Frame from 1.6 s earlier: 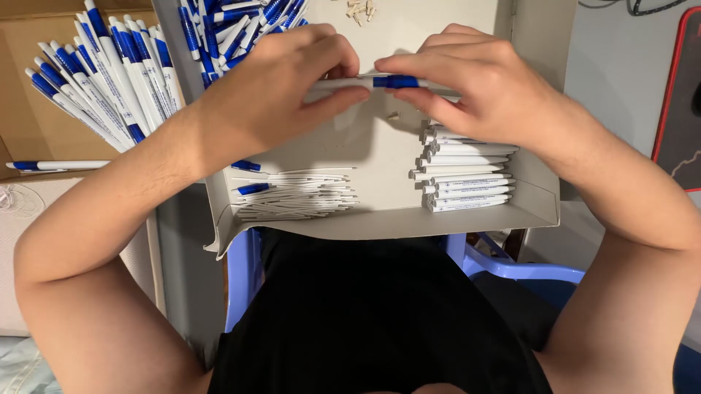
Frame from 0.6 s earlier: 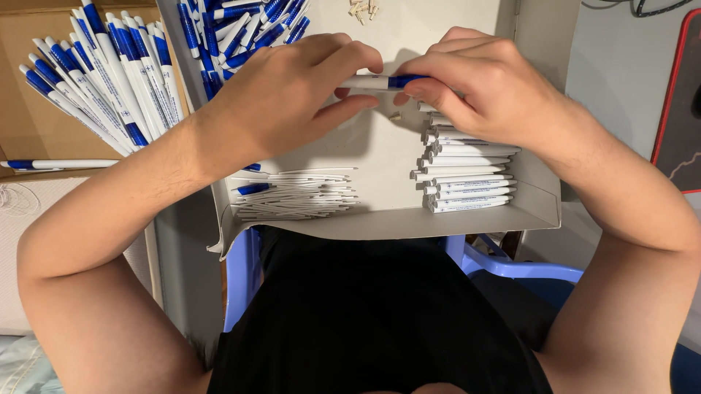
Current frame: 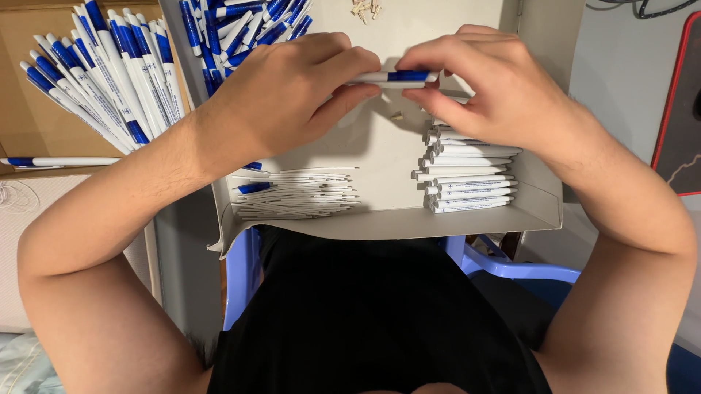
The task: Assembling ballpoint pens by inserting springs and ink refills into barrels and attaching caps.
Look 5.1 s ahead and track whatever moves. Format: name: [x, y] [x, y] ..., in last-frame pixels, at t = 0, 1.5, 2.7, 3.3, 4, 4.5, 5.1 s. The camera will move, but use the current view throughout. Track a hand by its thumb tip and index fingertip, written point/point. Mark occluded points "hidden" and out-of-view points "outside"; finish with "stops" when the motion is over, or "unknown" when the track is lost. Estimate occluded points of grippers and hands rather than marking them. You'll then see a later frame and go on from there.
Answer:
white pen with blue cap: [370, 78] [374, 84] [375, 85] [388, 86] [382, 95] stops
left hand: [371, 89]/[371, 69] [375, 100]/[374, 69] [371, 96]/[373, 72] [369, 90]/[368, 83] [378, 105]/[370, 89] [376, 103]/[380, 81] [373, 98]/[377, 86]
right hand: [413, 82]/[405, 69] [415, 79]/[422, 88] [414, 78]/[421, 82] [405, 88]/[404, 76] [420, 83]/[436, 103] [410, 87]/[419, 85] [410, 90]/[411, 85]

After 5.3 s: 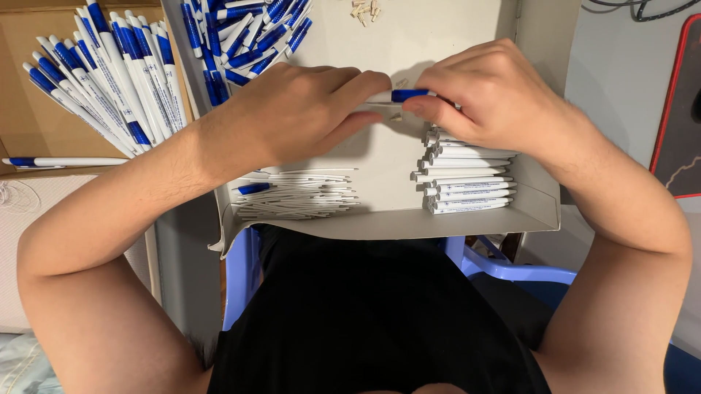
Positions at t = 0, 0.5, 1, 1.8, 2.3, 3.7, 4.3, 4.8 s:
white pen with blue cap: [379, 97] [378, 100] [379, 100] [391, 91] hidden [54, 134] stops
left hand: [377, 115]/[375, 90] [364, 95]/[381, 74] [373, 108]/[376, 87] [350, 97]/[392, 69] outside/[50, 21] [294, 158]/[278, 161] [291, 154]/[280, 163] [277, 161]/[277, 178]
right hand: [410, 95]/[428, 100] [403, 102]/[400, 83] [412, 90]/[445, 104] [414, 95]/[433, 98] [431, 62]/[430, 77] [435, 68]/[435, 81] [455, 40]/[460, 74] [490, 20]/[470, 48]

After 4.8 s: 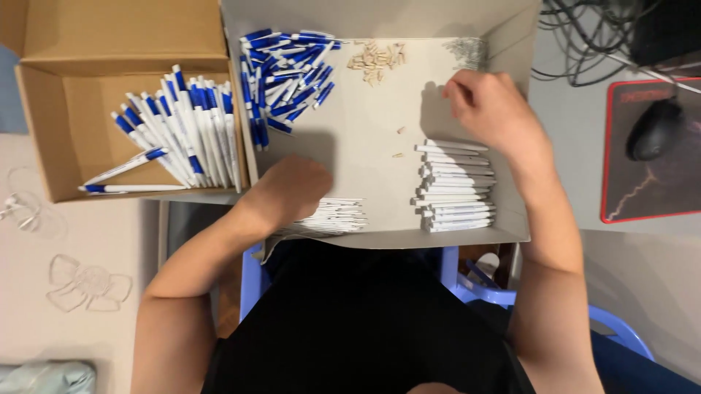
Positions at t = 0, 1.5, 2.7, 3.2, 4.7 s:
thin white ink refill: hidden [368, 170] [370, 170] [370, 171] [372, 139]
left hand: [299, 187]/[298, 201] [339, 169]/[335, 174] [342, 169]/[337, 173] [341, 168]/[337, 173] [345, 155]/[346, 150]
right hand: [460, 88]/[448, 105] [408, 56]/[412, 55] [404, 59]/[412, 49] [409, 55]/[410, 47] [416, 117]/[408, 122]

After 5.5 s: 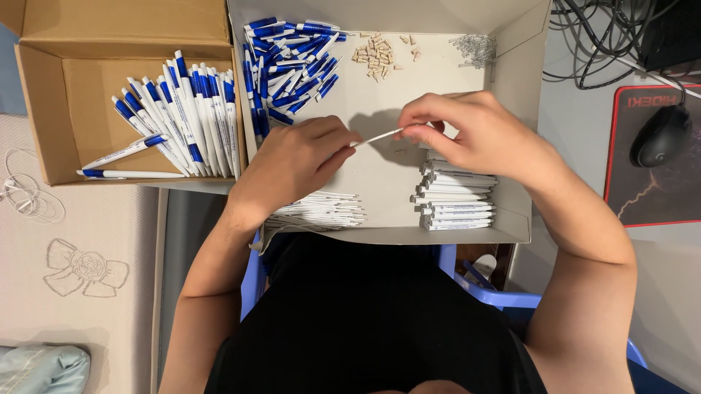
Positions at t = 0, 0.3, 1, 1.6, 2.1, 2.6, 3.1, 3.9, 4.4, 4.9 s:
thin white ink refill: [372, 139] [377, 141] [376, 137] [378, 137] [376, 138] [386, 138] [413, 127] hidden hidden hidden
white pen barrel: hidden hidden [447, 142] [450, 118] [454, 128] [453, 135] [488, 138] [477, 118] [465, 114] [462, 110]
left hand: [350, 147]/[351, 151] [351, 143]/[355, 150] [350, 143]/[356, 147] [355, 143]/[357, 143] [354, 144]/[357, 143] [353, 141]/[359, 143] [378, 114]/[363, 134] [390, 113]/[394, 106] [399, 114]/[404, 127] [399, 117]/[400, 125]
right hand: [411, 127]/[401, 126] [404, 141]/[397, 126] [452, 137]/[452, 139] [450, 119]/[451, 112] [439, 129]/[441, 123] [433, 135]/[434, 128] [447, 139]/[436, 123] [459, 119]/[462, 111] [455, 115]/[458, 112] [455, 114]/[457, 105]

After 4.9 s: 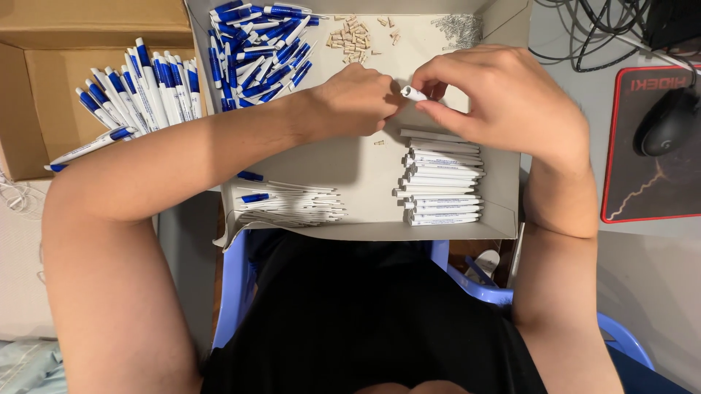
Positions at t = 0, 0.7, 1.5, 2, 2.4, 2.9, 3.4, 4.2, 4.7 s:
white pen barrel: [417, 94] [439, 76] [413, 92] [405, 96] [395, 96] [402, 88] [392, 94] [407, 104] [412, 106]
small beige plastic plunger: hidden hidden [394, 86] [387, 91] [383, 94] [399, 88] [381, 93] [371, 101] [369, 111]
blue and white pen cap: hidden hidden hidden hidden hidden hidden hidden [305, 71] [336, 90]
left hand: [377, 108]/[378, 116] [389, 74]/[387, 79] [397, 75]/[393, 79] [395, 90]/[397, 93] [391, 103]/[392, 95] [331, 70]/[313, 53] [297, 81]/[284, 70] [302, 77]/[280, 67] [332, 92]/[323, 77]
right hand: [423, 101]/[425, 91] [440, 84]/[445, 74] [411, 101]/[420, 90] [399, 103]/[405, 92] [391, 106]/[394, 91] [398, 97]/[405, 91] [388, 104]/[392, 92] [389, 106]/[389, 95] [386, 108]/[385, 103]

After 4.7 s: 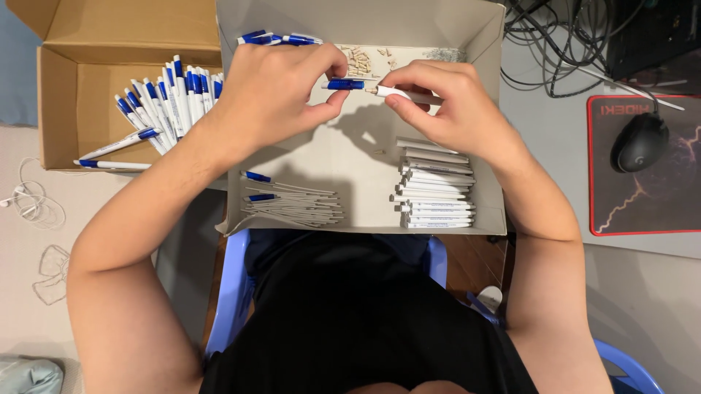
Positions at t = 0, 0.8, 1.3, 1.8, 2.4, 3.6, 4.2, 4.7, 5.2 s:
white pen barrel: [407, 95] [399, 105] [403, 113] [388, 107] [375, 121] [389, 124] [375, 126] [385, 132] [375, 131]
blue and white pen cap: [344, 84] [353, 106] [368, 112] hidden hidden hidden hidden hidden hidden
left hand: [340, 86]/[334, 72] [354, 113]/[357, 96] [377, 125]/[376, 108] [353, 109]/[349, 113] [358, 123]/[344, 127] [355, 119]/[345, 131] [362, 131]/[354, 128] [361, 126]/[345, 134] [366, 133]/[350, 134]
right hand: [386, 96]/[384, 93] [383, 113]/[375, 78] [385, 116]/[398, 97] [407, 110]/[392, 101] [390, 111]/[402, 139] [398, 125]/[389, 119] [395, 123]/[412, 139] [389, 135]/[396, 134] [391, 129]/[413, 142]

